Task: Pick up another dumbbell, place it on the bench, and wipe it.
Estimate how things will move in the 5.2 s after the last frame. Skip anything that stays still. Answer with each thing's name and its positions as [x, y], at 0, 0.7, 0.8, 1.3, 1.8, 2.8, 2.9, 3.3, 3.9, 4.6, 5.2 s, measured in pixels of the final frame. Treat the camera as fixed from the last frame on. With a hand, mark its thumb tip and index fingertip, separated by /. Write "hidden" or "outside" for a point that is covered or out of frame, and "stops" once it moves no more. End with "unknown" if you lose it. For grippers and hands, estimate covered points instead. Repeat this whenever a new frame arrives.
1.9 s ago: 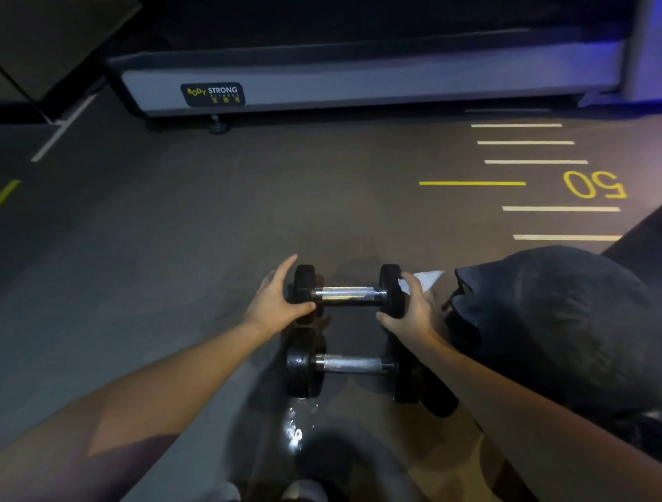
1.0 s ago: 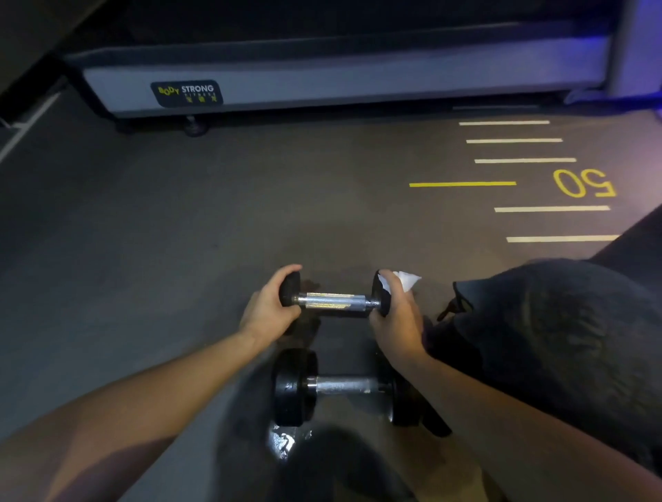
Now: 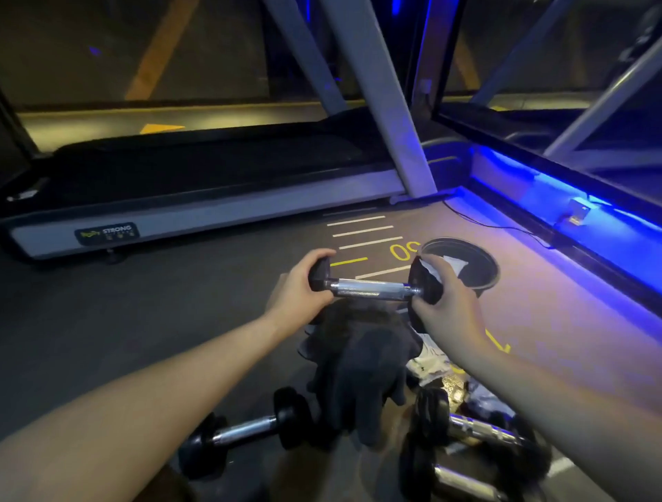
black dumbbell with squarish heads and chrome handle: [372, 289] [364, 302] stops
white wet wipe: [447, 266] [433, 283] [432, 283] [433, 284] [410, 265] [333, 348] [335, 350] [336, 350] [350, 292] [339, 300] [336, 302]
left hand: [326, 297]/[337, 255] [326, 311]/[330, 269] [328, 312]/[327, 265] [329, 319]/[313, 269] [329, 330]/[326, 266] stops
right hand: [417, 302]/[422, 256] [402, 313]/[409, 276] [401, 314]/[408, 277] [399, 319]/[408, 279] [381, 301]/[386, 269] [341, 338]/[337, 319] [342, 361]/[336, 337] [336, 362]/[330, 335] [356, 306]/[354, 287] [331, 307]/[328, 284] [323, 309]/[339, 303]

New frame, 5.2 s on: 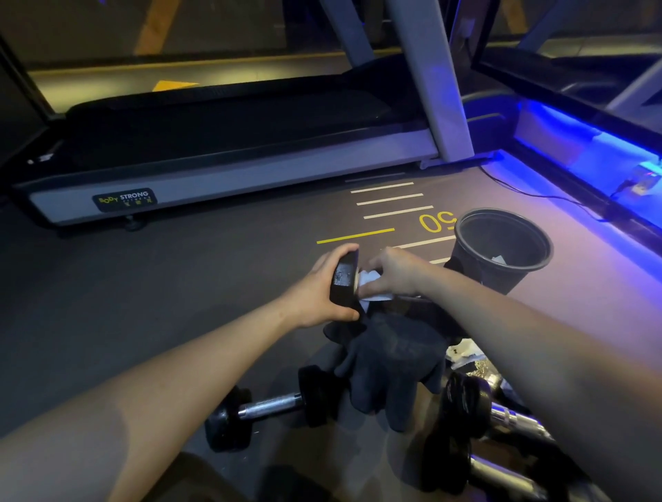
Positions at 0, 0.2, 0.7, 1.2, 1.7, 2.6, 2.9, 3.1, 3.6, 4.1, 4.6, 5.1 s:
white wet wipe: [370, 285] [367, 283] [369, 283] [373, 288] [370, 283] [364, 286] [366, 282] [367, 281] [382, 286] [393, 287] [379, 287] [379, 286]
right hand: [355, 292]/[373, 285] [360, 294]/[369, 278] [355, 295]/[368, 282] [370, 293]/[361, 272] [357, 289]/[361, 279] [369, 304]/[371, 279] [358, 292]/[364, 278] [356, 302]/[373, 291] [383, 303]/[395, 283] [388, 306]/[388, 266] [378, 295]/[377, 276] [379, 299]/[389, 277]

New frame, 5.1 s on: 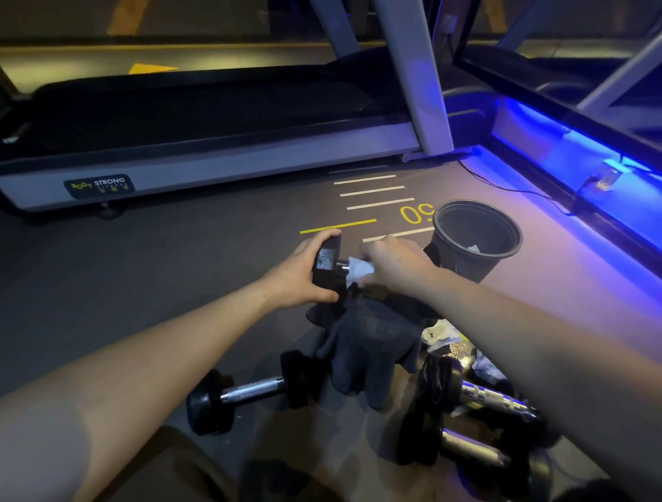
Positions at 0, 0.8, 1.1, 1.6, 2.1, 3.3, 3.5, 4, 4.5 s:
white wet wipe: [359, 270] [411, 274] [407, 279] [409, 277] [407, 280] [404, 281] [406, 279] [401, 282] [354, 271]
left hand: [336, 298]/[339, 230] [337, 296]/[339, 228] [336, 299]/[340, 231] [337, 294]/[340, 230] [339, 299]/[342, 233] [339, 302]/[343, 255] [339, 300]/[343, 251] [337, 302]/[337, 250] [336, 302]/[335, 254]
right hand: [359, 282]/[369, 261] [410, 286]/[420, 269] [415, 295]/[418, 268] [418, 291]/[424, 270] [414, 293]/[418, 265] [412, 274]/[418, 270] [415, 287]/[411, 264] [404, 290]/[413, 268] [347, 280]/[358, 261]

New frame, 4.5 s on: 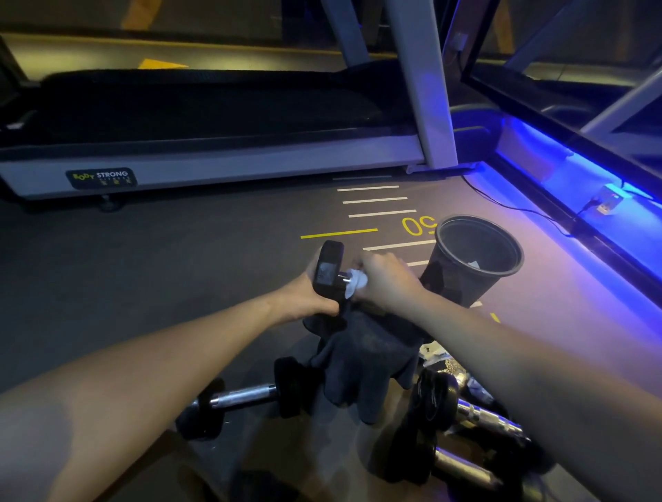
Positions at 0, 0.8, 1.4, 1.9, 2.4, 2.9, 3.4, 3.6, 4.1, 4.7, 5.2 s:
black dumbbell with squarish heads and chrome handle: [379, 285] [378, 287] [377, 287] [376, 288] [382, 290] [381, 289] [381, 289] [381, 289] [382, 289] [380, 290] [306, 269]
white wet wipe: [356, 282] [381, 288] [357, 283] [395, 272] [409, 269] [450, 240] [447, 261] [448, 266] [450, 270] [445, 276] [364, 249]
left hand: [336, 312]/[337, 263] [336, 314]/[335, 260] [340, 316]/[337, 264] [346, 305]/[338, 267] [349, 308]/[336, 267] [345, 304]/[336, 270] [336, 303]/[334, 273] [347, 307]/[334, 271] [354, 279]/[333, 272] [343, 285]/[342, 239] [258, 274]/[264, 228]
right hand: [348, 290]/[359, 271] [381, 308]/[391, 277] [353, 297]/[362, 276] [403, 279]/[408, 265] [428, 265]/[426, 258] [467, 236]/[467, 227] [454, 268]/[443, 252] [453, 273]/[445, 267] [417, 284]/[449, 272] [425, 298]/[437, 260] [353, 275]/[356, 237]

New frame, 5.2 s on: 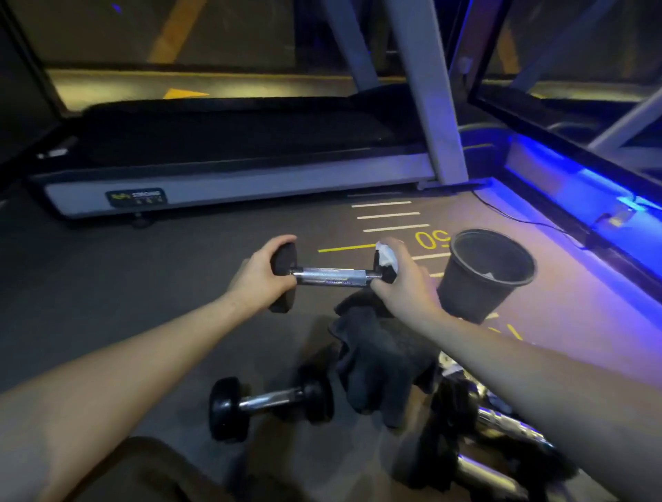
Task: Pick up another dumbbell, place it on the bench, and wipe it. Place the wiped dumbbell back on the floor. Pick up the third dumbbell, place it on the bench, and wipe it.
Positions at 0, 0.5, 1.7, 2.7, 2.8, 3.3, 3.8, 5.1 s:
black dumbbell with squarish heads and chrome handle: [333, 276] [250, 301] [270, 348] stops
small round black dumbbell with ridged chrome handle: [509, 425] [509, 425] [509, 425] [509, 425] [509, 425] [507, 421] [515, 415] [390, 296]
white wet wipe: [387, 257] [290, 276] [308, 283] [577, 384] [572, 399] [557, 419] [561, 421] [440, 284]
left hand: [291, 281]/[296, 239] [214, 315]/[217, 279] [245, 299]/[240, 273] [491, 398]/[491, 360] [483, 405]/[480, 364] [476, 433]/[472, 382] [480, 416]/[484, 373] [357, 307]/[361, 261]
right hand: [378, 281]/[380, 246] [286, 296]/[283, 273] [294, 300]/[302, 274] [560, 418]/[564, 368] [557, 431]/[561, 383] [550, 460]/[546, 415] [555, 450]/[552, 408] [432, 314]/[428, 274]

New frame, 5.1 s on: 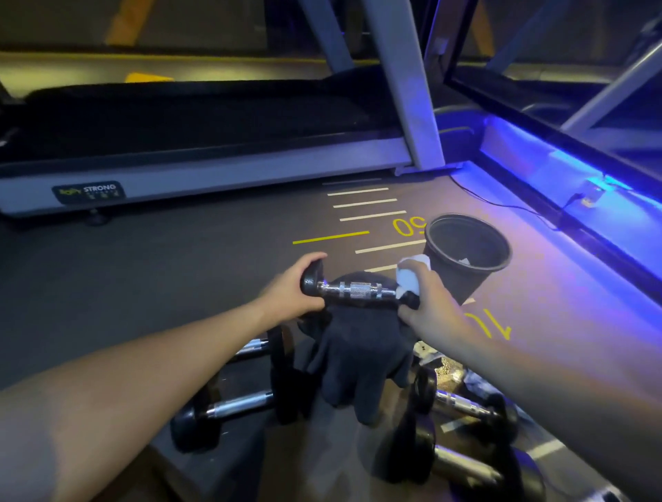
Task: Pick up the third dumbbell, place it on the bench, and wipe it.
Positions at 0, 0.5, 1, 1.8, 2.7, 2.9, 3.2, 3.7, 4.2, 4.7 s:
small round black dumbbell with ridged chrome handle: [359, 291] [359, 294] [369, 271] [359, 274] [362, 273] [363, 273] [364, 276] [366, 277] [373, 278] [373, 279]
white wet wipe: [411, 275] [411, 277] [427, 265] [376, 264] [342, 270] [343, 270] [342, 267] [342, 261] [347, 273] hidden
left hand: [324, 304]/[327, 254] [321, 324]/[318, 256] [333, 293]/[329, 220] [329, 287]/[325, 220] [325, 291]/[323, 225] [324, 296]/[324, 226] [326, 301]/[327, 229] [326, 301]/[330, 230] [328, 300]/[337, 229] [326, 302]/[337, 230]
right hand: [403, 308]/[398, 266] [403, 311]/[395, 266] [414, 297]/[418, 257] [351, 292]/[373, 239] [330, 281]/[331, 254] [333, 278]/[332, 262] [329, 280]/[333, 274] [333, 275]/[337, 279] [341, 279]/[342, 279] [337, 276]/[340, 273]

